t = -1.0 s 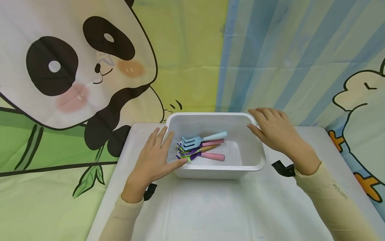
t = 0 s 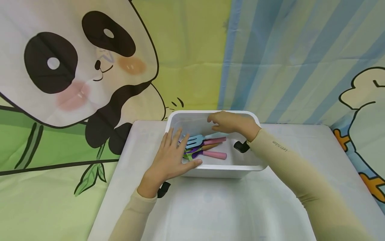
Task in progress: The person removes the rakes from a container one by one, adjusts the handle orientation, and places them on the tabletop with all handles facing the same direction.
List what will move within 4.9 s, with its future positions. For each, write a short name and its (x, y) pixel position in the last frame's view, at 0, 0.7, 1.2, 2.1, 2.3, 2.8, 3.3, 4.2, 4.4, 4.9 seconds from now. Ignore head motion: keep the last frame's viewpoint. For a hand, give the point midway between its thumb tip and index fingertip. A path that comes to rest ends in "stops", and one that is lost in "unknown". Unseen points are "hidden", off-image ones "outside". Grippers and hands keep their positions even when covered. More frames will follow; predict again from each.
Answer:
light blue toy rake: (203, 139) (203, 137) (205, 137) (210, 139) (213, 138) (220, 130) (239, 119) (281, 125) (282, 130) (277, 143)
right hand: (209, 126) (205, 139) (207, 139) (213, 143) (215, 142) (221, 135) (241, 125) (280, 130) (280, 135) (275, 147)

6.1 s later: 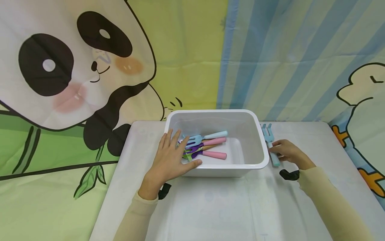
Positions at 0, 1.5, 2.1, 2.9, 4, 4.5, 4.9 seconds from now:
right hand: (270, 149) (238, 115) (211, 124) (207, 138) (210, 145) (212, 143) (210, 140)

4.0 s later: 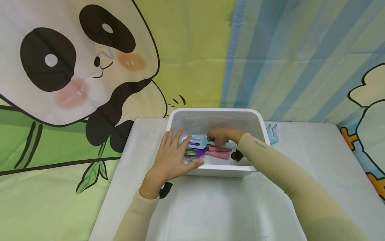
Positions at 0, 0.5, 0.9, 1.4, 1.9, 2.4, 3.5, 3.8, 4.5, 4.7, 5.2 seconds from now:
light blue toy rake: (210, 141) (213, 141) (214, 136) (220, 132) (232, 126) (255, 118) (296, 139) (293, 144) (290, 146) stops
right hand: (213, 144) (215, 143) (213, 139) (220, 134) (232, 128) (255, 119) (295, 140) (293, 145) (291, 149) (291, 150) (294, 135)

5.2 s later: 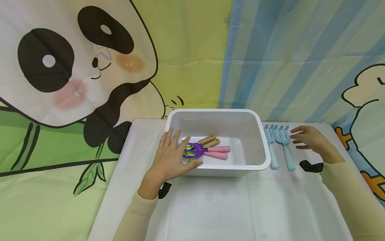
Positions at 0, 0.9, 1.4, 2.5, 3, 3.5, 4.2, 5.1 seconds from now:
purple rake with pink handle: (206, 149) (206, 149) (206, 149) (207, 150) (208, 150) (210, 149) (216, 143) (226, 131)
right hand: (290, 134) (243, 120) (212, 130) (213, 151) (214, 151) (216, 150) (220, 146) (231, 135)

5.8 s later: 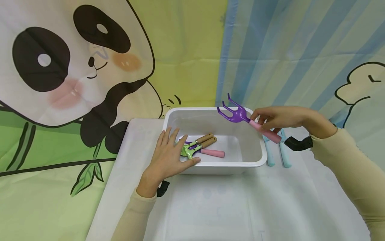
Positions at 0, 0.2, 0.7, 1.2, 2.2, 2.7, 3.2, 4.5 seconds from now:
purple rake with pink handle: (250, 122) (260, 121) (287, 125) (303, 133) (302, 146) (300, 146) stops
right hand: (255, 126) (264, 127) (291, 130) (304, 138) (304, 152) unknown

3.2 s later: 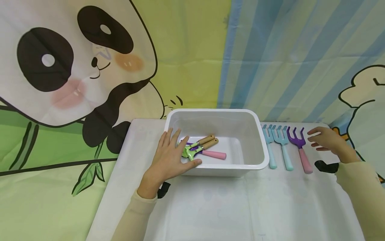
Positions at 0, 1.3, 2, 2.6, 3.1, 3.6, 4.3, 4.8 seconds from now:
green rake with wooden handle: (202, 148) (202, 148) (201, 147) (202, 149) (204, 149) (206, 142) (216, 134) (228, 127)
right hand: (307, 136) (212, 128) (201, 146) (204, 151) (205, 151) (208, 145) (218, 137) (229, 133)

